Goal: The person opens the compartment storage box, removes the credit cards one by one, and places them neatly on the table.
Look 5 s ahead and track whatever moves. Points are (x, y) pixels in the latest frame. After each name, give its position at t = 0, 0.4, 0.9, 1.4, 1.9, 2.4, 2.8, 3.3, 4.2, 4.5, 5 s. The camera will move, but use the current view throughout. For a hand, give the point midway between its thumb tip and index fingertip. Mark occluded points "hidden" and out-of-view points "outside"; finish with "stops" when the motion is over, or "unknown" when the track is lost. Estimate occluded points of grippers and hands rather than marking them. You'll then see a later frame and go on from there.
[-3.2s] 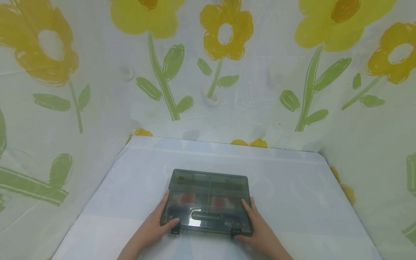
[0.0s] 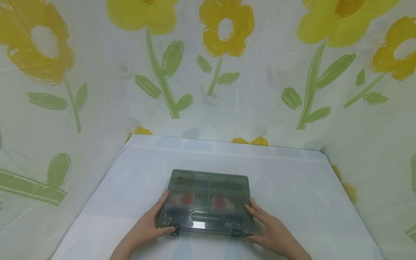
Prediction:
translucent gray-green compartment storage box: (208, 201) (208, 201) (207, 201) (207, 200) (207, 200) (208, 201) (207, 200) (207, 198) (207, 191) (207, 190) (208, 187)
left hand: (171, 209) (170, 209) (169, 207) (166, 200) (164, 189) (165, 176) (164, 169) (162, 158) (167, 137) (168, 135) (172, 134)

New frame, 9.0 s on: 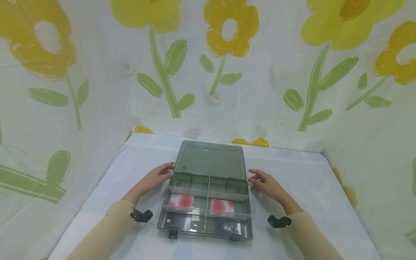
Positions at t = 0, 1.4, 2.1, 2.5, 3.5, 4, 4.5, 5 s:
left hand: (172, 169) (168, 209) stops
right hand: (249, 176) (247, 190) (236, 199) (233, 200) (228, 207) (228, 206) stops

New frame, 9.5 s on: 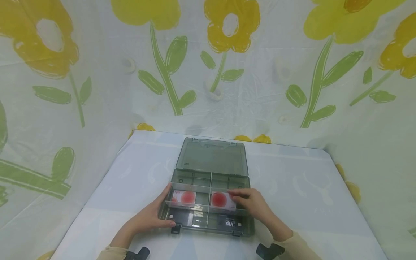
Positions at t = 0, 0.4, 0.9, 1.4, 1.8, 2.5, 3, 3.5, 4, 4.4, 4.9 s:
white credit card with red circle: (224, 201) (226, 199) (234, 194) (242, 189) (251, 187) (271, 184) stops
right hand: (228, 196) (231, 195) (240, 190) (249, 185) (258, 182) (277, 179) stops

